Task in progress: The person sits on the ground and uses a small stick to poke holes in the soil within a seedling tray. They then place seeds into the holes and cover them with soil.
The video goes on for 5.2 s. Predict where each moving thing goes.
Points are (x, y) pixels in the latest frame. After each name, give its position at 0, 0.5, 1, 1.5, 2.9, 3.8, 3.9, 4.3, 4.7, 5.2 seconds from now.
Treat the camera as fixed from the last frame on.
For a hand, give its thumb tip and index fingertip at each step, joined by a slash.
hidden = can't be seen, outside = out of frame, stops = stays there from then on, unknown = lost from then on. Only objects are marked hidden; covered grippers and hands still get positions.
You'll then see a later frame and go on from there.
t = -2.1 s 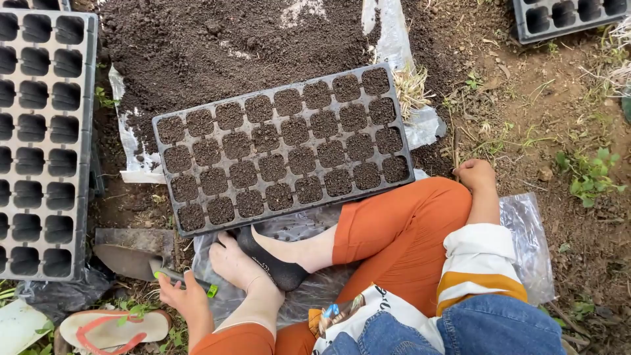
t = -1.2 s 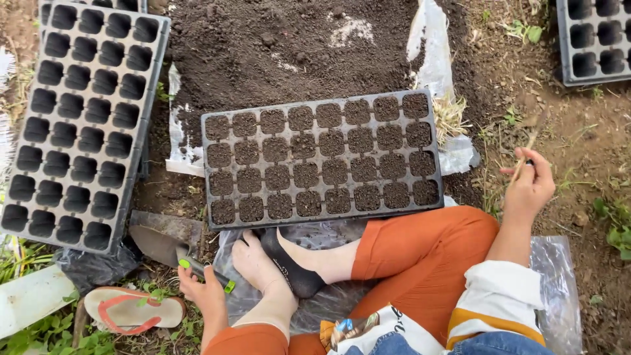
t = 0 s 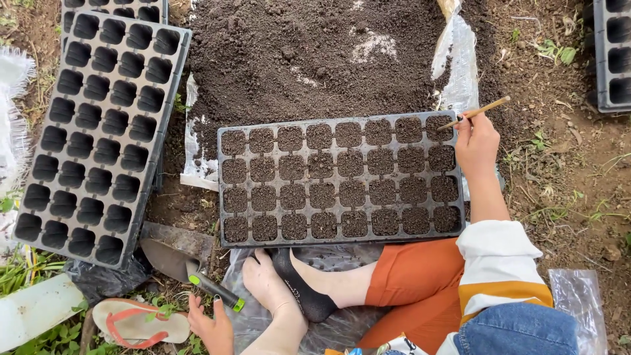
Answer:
small wooden stick: (474, 112) (462, 119) (457, 118) (458, 116) (458, 120) (462, 119) (456, 123) (453, 122) (481, 107) (446, 113)
right hand: (464, 118)/(462, 115) (448, 123)/(447, 127) (443, 120)/(456, 122) (462, 108)/(467, 111) (470, 113)/(466, 104) (462, 122)/(468, 105) (462, 122)/(460, 110) (458, 119)/(457, 119) (491, 102)/(490, 102) (452, 112)/(452, 113)

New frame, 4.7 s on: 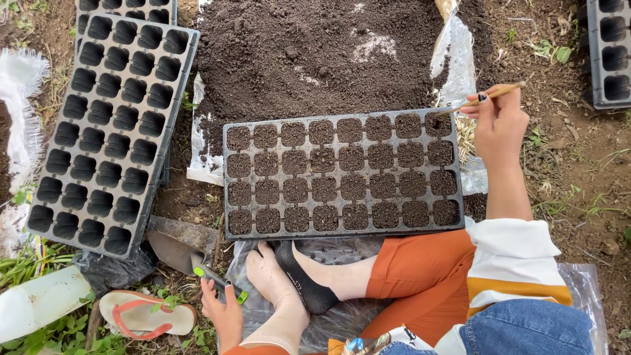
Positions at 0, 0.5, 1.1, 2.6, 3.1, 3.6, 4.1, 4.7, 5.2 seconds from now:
small wooden stick: (477, 101) (443, 108) (430, 112) (424, 114) (426, 112) (406, 111) (395, 114) stops
right hand: (486, 96)/(485, 96) (449, 106)/(449, 107) (436, 110)/(434, 113) (424, 113)/(424, 116) (433, 111)/(427, 110) (412, 108)/(406, 109) (399, 113)/(395, 114) (388, 111)/(385, 113) (390, 113)/(386, 115)

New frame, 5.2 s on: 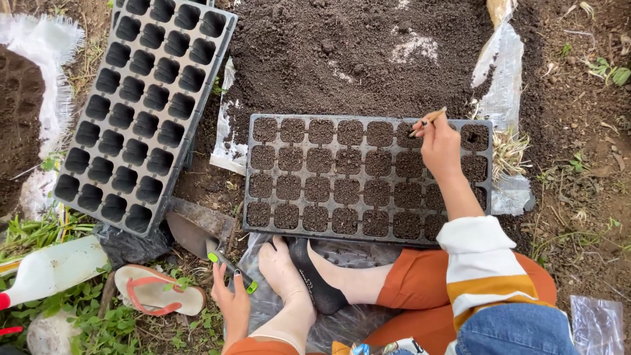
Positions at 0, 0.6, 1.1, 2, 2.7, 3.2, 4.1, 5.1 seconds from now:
small wooden stick: (427, 122) (427, 124) (420, 119) (415, 116) (395, 122) (377, 126) (390, 125) (374, 118)
right hand: (427, 122)/(422, 123) (427, 124)/(422, 124) (419, 122)/(415, 125) (416, 111)/(410, 113) (395, 120)/(392, 123) (379, 128)/(377, 134) (391, 123)/(387, 123) (376, 114)/(373, 117)

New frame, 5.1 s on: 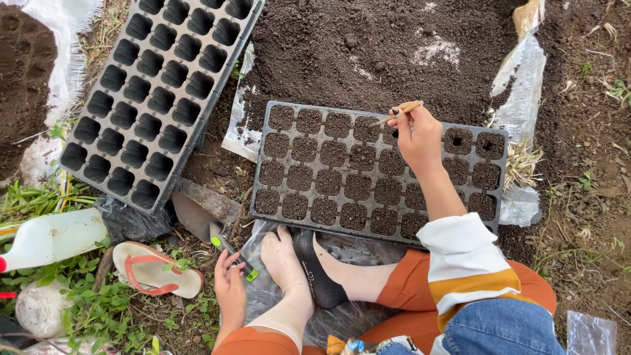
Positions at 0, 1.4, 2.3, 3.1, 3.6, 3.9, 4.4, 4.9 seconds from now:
small wooden stick: (396, 114) (365, 121) (374, 118) (378, 104) (353, 107) (338, 113) (340, 122) (340, 118)
left hand: (234, 265)/(226, 250) (228, 266)/(222, 252) (228, 268)/(222, 253) (227, 268)/(221, 253) (224, 270)/(218, 255) (226, 267)/(220, 253) (226, 269)/(220, 254) (223, 272)/(218, 257)
right hand: (399, 111)/(396, 114) (368, 121)/(365, 127) (372, 116)/(369, 120) (380, 100)/(377, 100) (355, 105)/(352, 107) (342, 109)/(339, 117) (345, 123)/(339, 123) (340, 114)/(337, 116)

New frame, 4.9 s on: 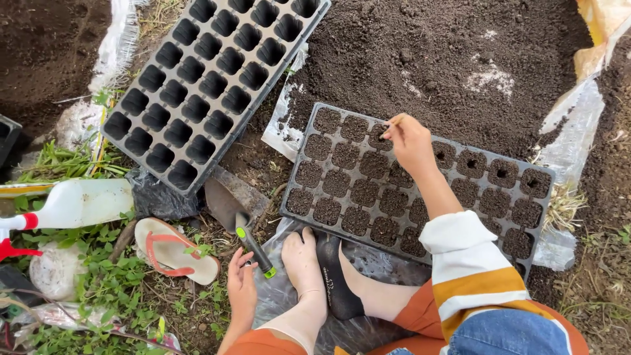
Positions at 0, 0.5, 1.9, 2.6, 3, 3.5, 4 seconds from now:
small wooden stick: (389, 131) (401, 128) (359, 117) (360, 118) (366, 117) (342, 108) (326, 109)
right hand: (391, 127)/(387, 128) (404, 127)/(402, 126) (359, 118)/(356, 125) (357, 114)/(355, 120) (361, 114)/(369, 120) (341, 102)/(345, 110) (324, 110)/(327, 119)

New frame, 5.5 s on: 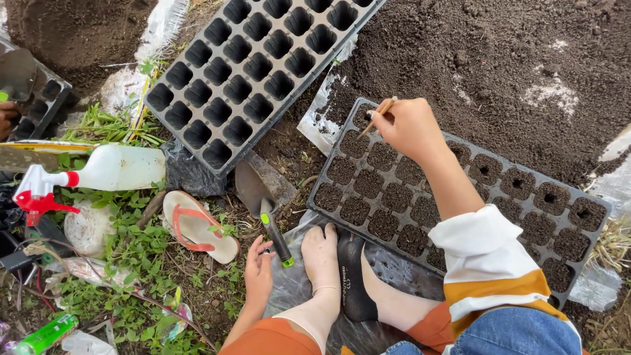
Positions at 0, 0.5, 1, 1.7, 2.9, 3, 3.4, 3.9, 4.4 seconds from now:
small wooden stick: (377, 118) (357, 134) (352, 134) (359, 134) (408, 137) (403, 141) (381, 145) (393, 148) (384, 150)
right hand: (373, 112)/(388, 131) (355, 132)/(362, 143) (350, 132)/(353, 141) (352, 128)/(364, 141) (407, 134)/(410, 140) (403, 136)/(407, 149) (381, 146)/(383, 153) (394, 144)/(391, 154) (386, 148)/(387, 156)

